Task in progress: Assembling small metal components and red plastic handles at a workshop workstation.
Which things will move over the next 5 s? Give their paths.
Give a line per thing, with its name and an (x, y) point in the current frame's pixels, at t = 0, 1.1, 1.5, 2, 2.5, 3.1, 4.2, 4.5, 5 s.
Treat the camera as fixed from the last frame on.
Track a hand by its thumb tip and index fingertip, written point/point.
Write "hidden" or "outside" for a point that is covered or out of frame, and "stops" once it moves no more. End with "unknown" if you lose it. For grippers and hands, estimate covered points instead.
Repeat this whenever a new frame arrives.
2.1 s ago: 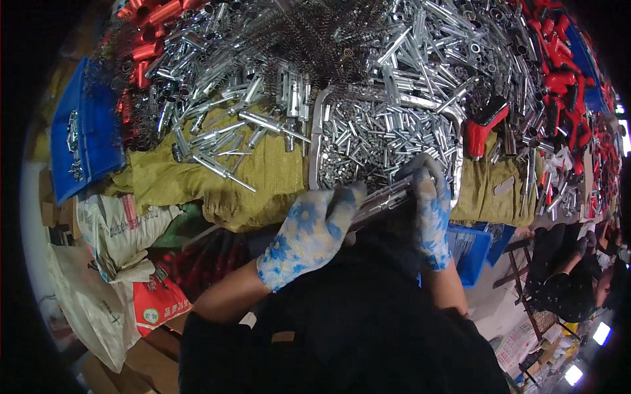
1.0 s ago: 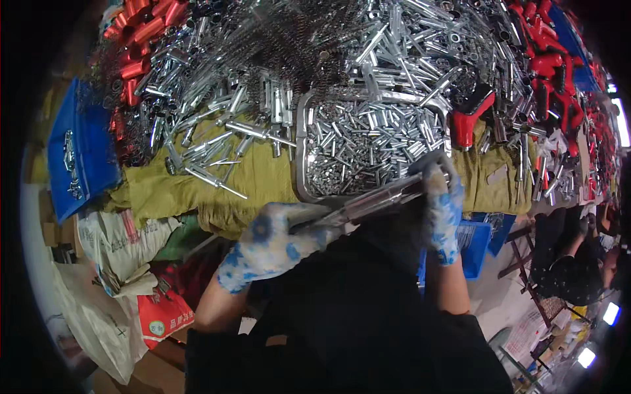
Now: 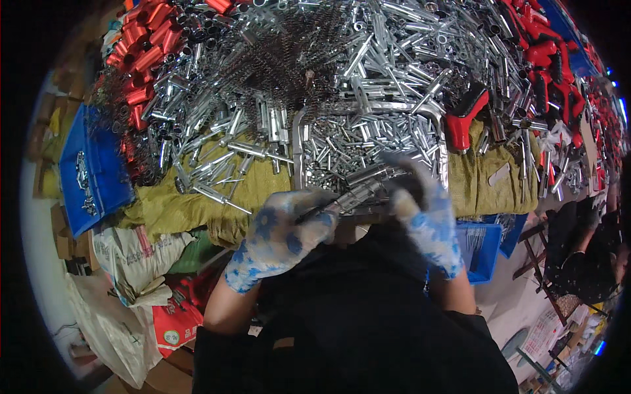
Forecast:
wide steel sleeve tube: (375, 171) (375, 171) (375, 171) (375, 171) (378, 171) (389, 212) (430, 175) (411, 174) (361, 189)
slotted steel barrel assembly: (340, 204) (337, 225) (328, 211) (332, 206) (312, 182) (333, 188) (325, 195) (342, 200) (328, 209)
left hand: (328, 219)/(328, 210) (322, 242)/(326, 231) (307, 232)/(310, 228) (322, 220)/(319, 214) (295, 193)/(297, 211) (311, 203)/(316, 218) (314, 207)/(312, 217) (330, 215)/(326, 215) (324, 193)/(329, 183)
right hand: (394, 187)/(393, 159) (391, 215)/(391, 180) (390, 209)/(395, 183) (388, 207)/(385, 162) (401, 184)/(405, 157) (409, 166)/(403, 155) (466, 130)/(449, 131) (463, 134)/(441, 133) (393, 168)/(391, 159)

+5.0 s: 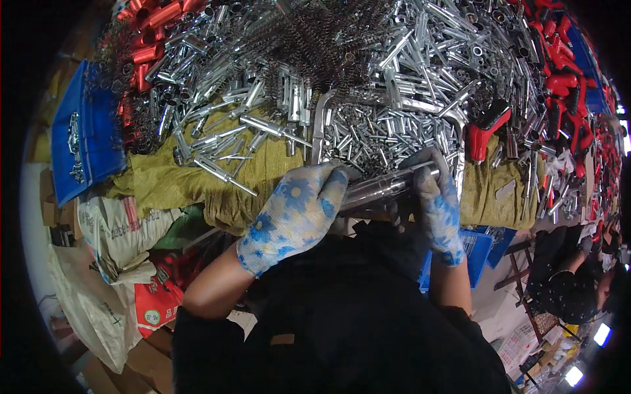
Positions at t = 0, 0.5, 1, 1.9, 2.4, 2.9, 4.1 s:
wide steel sleeve tube: (385, 185) (400, 195) (374, 150) (382, 149) (409, 150) (439, 134) (450, 120)
slotted steel barrel assembly: (345, 201) (353, 211) (336, 178) (338, 183) (359, 189) (387, 186) (386, 183)
left hand: (348, 184)/(351, 175) (371, 218)/(376, 197) (348, 187)/(350, 181) (356, 195)/(349, 161) (378, 201)/(370, 165) (383, 213)/(368, 194) (346, 191)/(389, 193)
right hand: (418, 168)/(411, 158) (416, 184)/(402, 180) (413, 173)/(415, 158) (384, 190)/(386, 178) (393, 174)/(379, 155) (452, 142)/(418, 128) (448, 128)/(428, 129)

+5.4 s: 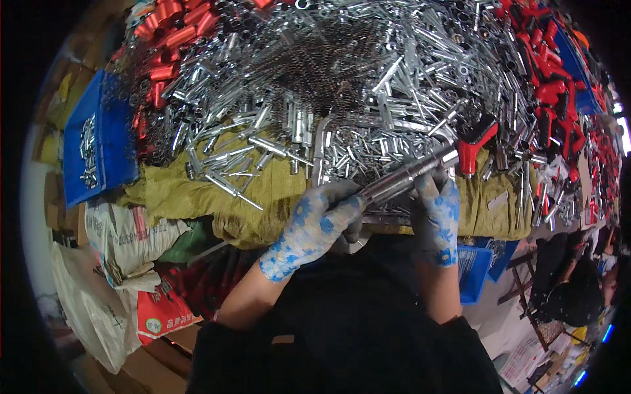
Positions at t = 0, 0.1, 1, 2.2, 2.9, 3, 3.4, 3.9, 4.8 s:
wide steel sleeve tube: (430, 164) (424, 180) (271, 199) (295, 195) (288, 203) (288, 198) (290, 199) (265, 214) (383, 171)
slotted steel barrel assembly: (377, 191) (365, 191) (304, 242) (287, 227) (278, 230) (280, 229) (281, 227) (244, 235) (328, 160)
heavy steel cylinder: (501, 155) (501, 155) (501, 155) (555, 149) (307, 192) (379, 151) (412, 192) (459, 121) (498, 166)
left hand: (364, 198)/(363, 205) (342, 192)/(344, 192) (287, 219)/(293, 210) (287, 233)/(290, 230) (281, 232)/(281, 229) (280, 231)/(285, 232) (280, 229)/(286, 233) (249, 240)/(245, 225) (334, 179)/(315, 166)
right hand: (427, 172)/(415, 159) (411, 190)/(411, 173) (310, 261)/(309, 231) (552, 174)/(545, 164) (323, 232)/(329, 192) (339, 224)/(352, 173) (307, 230)/(304, 192) (458, 157)/(478, 122) (483, 180)/(505, 165)

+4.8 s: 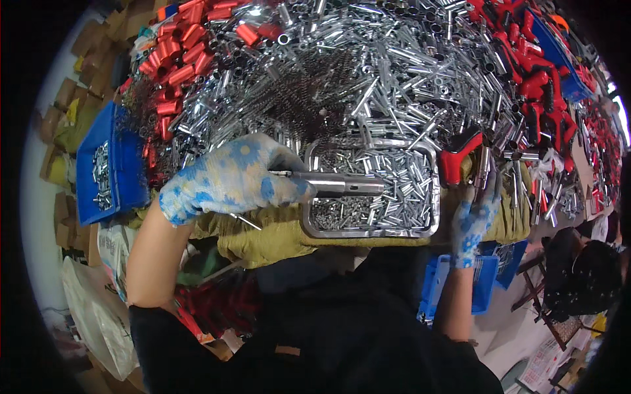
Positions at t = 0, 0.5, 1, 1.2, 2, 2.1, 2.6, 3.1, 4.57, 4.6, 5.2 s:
wide steel sleeve tube: (355, 185) (348, 157) (400, 164) (417, 157) (414, 144) (425, 150) (389, 180) (383, 181) (407, 175) stops
slotted steel barrel assembly: (306, 180) (386, 197) (370, 194) (390, 192) (383, 185) (400, 194) (394, 235) (388, 237) (409, 236) stops
left hand: (309, 196)/(297, 186) (348, 152)/(345, 129) (366, 202)/(366, 199) (387, 206)/(382, 190) (388, 199)/(377, 179) (377, 204)/(374, 188) (345, 197)/(343, 188) (351, 205)/(354, 188) (346, 203)/(350, 192) (345, 202)/(349, 191) (346, 191)/(350, 181)
right hand: (468, 185)/(489, 167) (400, 203)/(383, 203) (412, 183)/(405, 171) (418, 175)/(386, 166) (410, 168)/(394, 157) (429, 170)/(408, 161) (399, 207)/(394, 188) (392, 211)/(389, 189) (427, 191)/(394, 182) (425, 191)/(392, 182) (418, 192)/(388, 176)

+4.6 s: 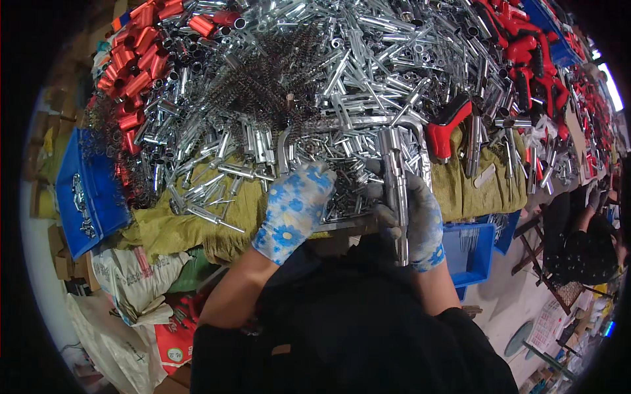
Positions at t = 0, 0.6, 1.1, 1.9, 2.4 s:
wide steel sleeve tube: (392, 156) (389, 154) (384, 159) (381, 159) (419, 145)
slotted steel barrel assembly: (401, 223) (404, 222) (399, 225) (397, 228) (407, 197)
left hand: (328, 191)/(331, 179) (328, 180)/(330, 168) (335, 184)/(335, 174) (380, 189)/(366, 165) (390, 187)/(362, 170)
right hand: (415, 173)/(377, 165) (407, 173)/(372, 159) (407, 177)/(374, 170) (409, 178)/(363, 179) (438, 163)/(400, 159)

